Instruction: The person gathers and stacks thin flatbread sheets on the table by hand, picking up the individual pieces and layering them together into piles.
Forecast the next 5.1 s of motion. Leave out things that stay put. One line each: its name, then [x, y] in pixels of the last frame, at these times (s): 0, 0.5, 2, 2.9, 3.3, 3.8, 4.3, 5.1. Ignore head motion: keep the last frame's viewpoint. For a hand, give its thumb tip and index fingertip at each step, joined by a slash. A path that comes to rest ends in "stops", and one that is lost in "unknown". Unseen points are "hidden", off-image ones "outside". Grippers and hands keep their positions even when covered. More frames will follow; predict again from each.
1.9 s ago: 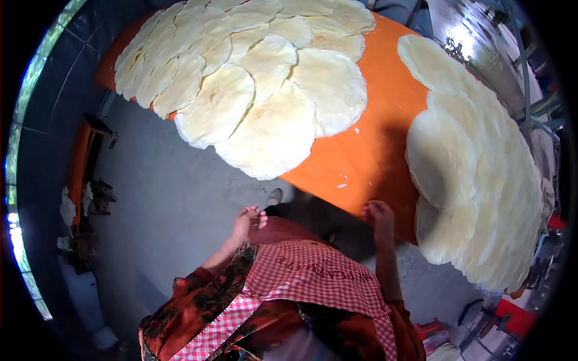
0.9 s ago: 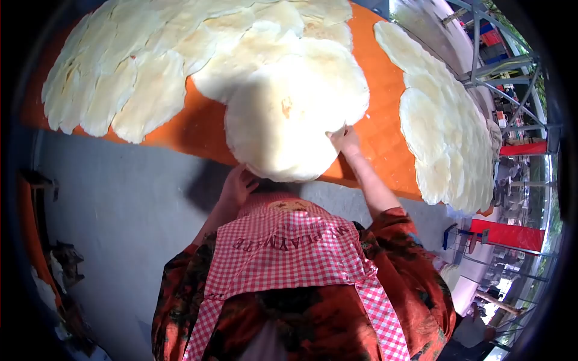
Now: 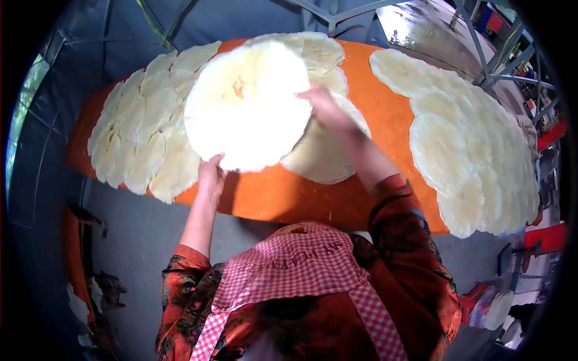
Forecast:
stack of thin round flatbreads: [247, 105] [258, 117] [337, 160] stops
bunch of thin round flatbreads: [176, 167] [176, 167] [177, 163] [197, 129] [185, 126] [199, 124] [213, 115] [238, 107]
left hand: [220, 155]/[219, 152] [230, 160]/[234, 158] [158, 192]/[163, 192] [175, 157]/[178, 156] [157, 134]/[161, 132] [179, 164]/[180, 163] stops
right hand: [296, 94]/[292, 90] [287, 114]/[294, 109] [185, 163]/[191, 165] [213, 123]/[225, 123] [198, 111]/[202, 107] [220, 107]/[221, 105] [231, 96]/[239, 96] [256, 71]/[261, 72]

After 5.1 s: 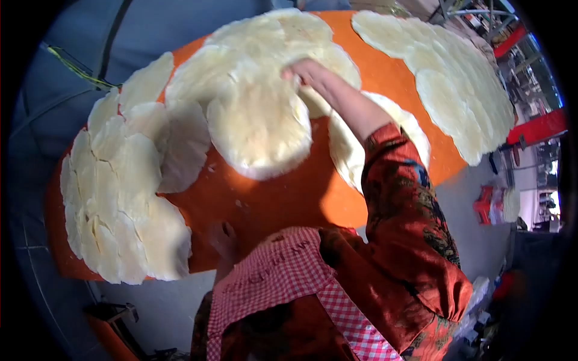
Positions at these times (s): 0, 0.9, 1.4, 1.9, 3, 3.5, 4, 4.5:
bunch of thin round flatbreads: [259, 124] [397, 150] [402, 148] [364, 145] [356, 142] [359, 144] [355, 117] [356, 147]
left hand: [227, 224]/[225, 223] [341, 185]/[341, 183] [357, 168]/[356, 163] [285, 163]/[281, 160] [329, 179]/[331, 174] [344, 167]/[337, 168] [333, 167]/[332, 163] [330, 185]/[329, 169]
right hand: [282, 73]/[284, 72] [426, 176]/[423, 186] [425, 166]/[424, 161] [395, 190]/[396, 193] [340, 182]/[338, 164] [382, 193]/[372, 171] [395, 109]/[396, 106] [350, 195]/[350, 177]

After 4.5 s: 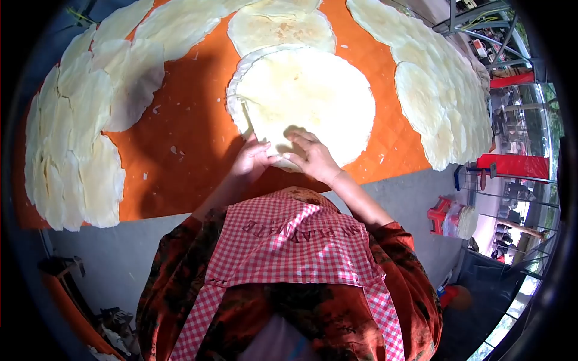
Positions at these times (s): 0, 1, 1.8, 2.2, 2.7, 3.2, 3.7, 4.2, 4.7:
bunch of thin round flatbreads: [305, 106] [307, 105] [301, 102] [303, 104] [299, 85] [302, 101] [311, 96] [315, 99] [313, 90]
left hand: [267, 142]/[272, 125] [268, 128]/[269, 124] [254, 129]/[259, 131] [263, 126]/[271, 129] [240, 117]/[238, 118] [243, 101]/[245, 105] [256, 101]/[255, 100] [256, 106]/[253, 103] [253, 110]/[253, 109]
right hand: [288, 157]/[292, 138] [288, 131]/[290, 128] [289, 124]/[286, 115] [274, 141]/[280, 121] [288, 111]/[284, 100] [272, 133]/[270, 112] [335, 151]/[333, 148] [317, 156]/[312, 142] [343, 131]/[328, 124]

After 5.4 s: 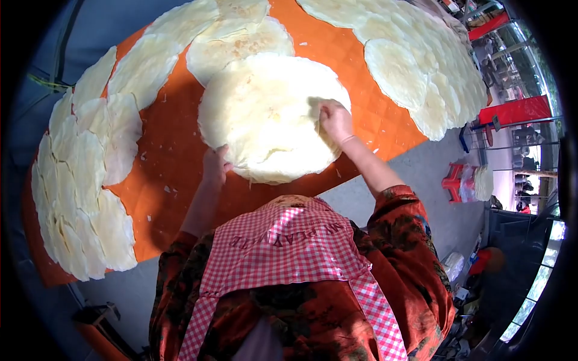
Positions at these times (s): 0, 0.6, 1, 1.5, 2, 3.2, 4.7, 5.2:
bunch of thin round flatbreads: [274, 116] [272, 118] [271, 117] [271, 118] [266, 61] [275, 118] [300, 93] [321, 5]
left hand: [226, 145]/[224, 142] [224, 144]/[226, 142] [225, 138]/[224, 134] [224, 135]/[223, 131] [207, 107]/[213, 109] [240, 145]/[246, 140] [265, 142]/[263, 144] [247, 143]/[238, 138]
right hand: [325, 113]/[319, 106] [300, 154]/[284, 141] [296, 162]/[280, 140] [296, 151]/[287, 128] [342, 71]/[314, 53] [273, 166]/[270, 144] [324, 89]/[326, 80] [346, 49]/[345, 42]

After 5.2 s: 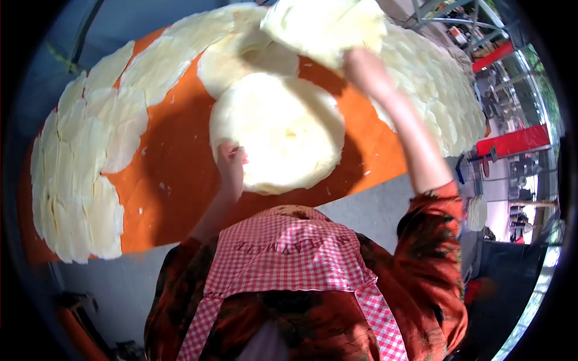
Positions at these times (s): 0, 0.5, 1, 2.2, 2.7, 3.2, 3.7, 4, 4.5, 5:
bunch of thin round flatbreads: [323, 27] [279, 113] [280, 129] [286, 127] [287, 126] [285, 107] [288, 104] [285, 123] [277, 114] [272, 106]
left hand: [243, 150]/[236, 144] [240, 161]/[235, 154] [242, 151]/[243, 151] [249, 156]/[260, 153] [249, 160]/[255, 157] [265, 164]/[267, 165] [261, 166]/[265, 167] [264, 165]/[268, 165] [257, 151]/[268, 148] [223, 140]/[232, 134]
right hand: [342, 70]/[343, 63] [297, 145]/[296, 130] [282, 177]/[283, 150] [292, 174]/[289, 152] [297, 171]/[292, 150] [315, 114]/[319, 104] [308, 140]/[298, 129] [304, 161]/[298, 147] [292, 151]/[293, 133] [330, 80]/[326, 83]

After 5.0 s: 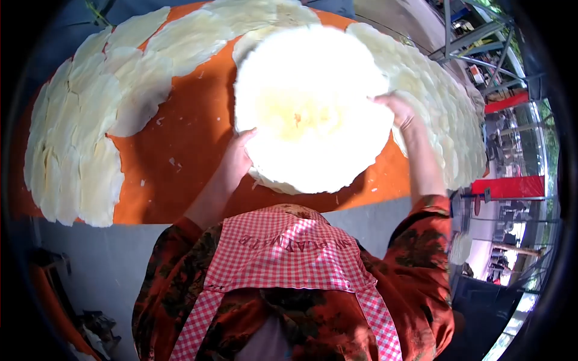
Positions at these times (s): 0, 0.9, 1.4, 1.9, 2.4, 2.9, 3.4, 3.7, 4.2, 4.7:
bunch of thin round flatbreads: [312, 108] [300, 138] [297, 141] [301, 142] [298, 140] [304, 137] [304, 144] [312, 154] [319, 157] [404, 142]
left hand: [255, 129]/[264, 125] [261, 148]/[265, 134] [257, 148]/[262, 139] [262, 142]/[260, 138] [262, 142]/[265, 142] [275, 136]/[277, 136] [269, 158]/[265, 150] [262, 125]/[265, 128] [281, 138]/[285, 139] [350, 132]/[367, 119]
right hand: [371, 98]/[365, 99] [345, 143]/[341, 141] [345, 147]/[339, 143] [346, 142]/[346, 137] [264, 186]/[277, 157] [317, 198]/[304, 201] [322, 181]/[318, 178] [332, 195]/[338, 189] [334, 200]/[343, 192] [432, 180]/[441, 168]

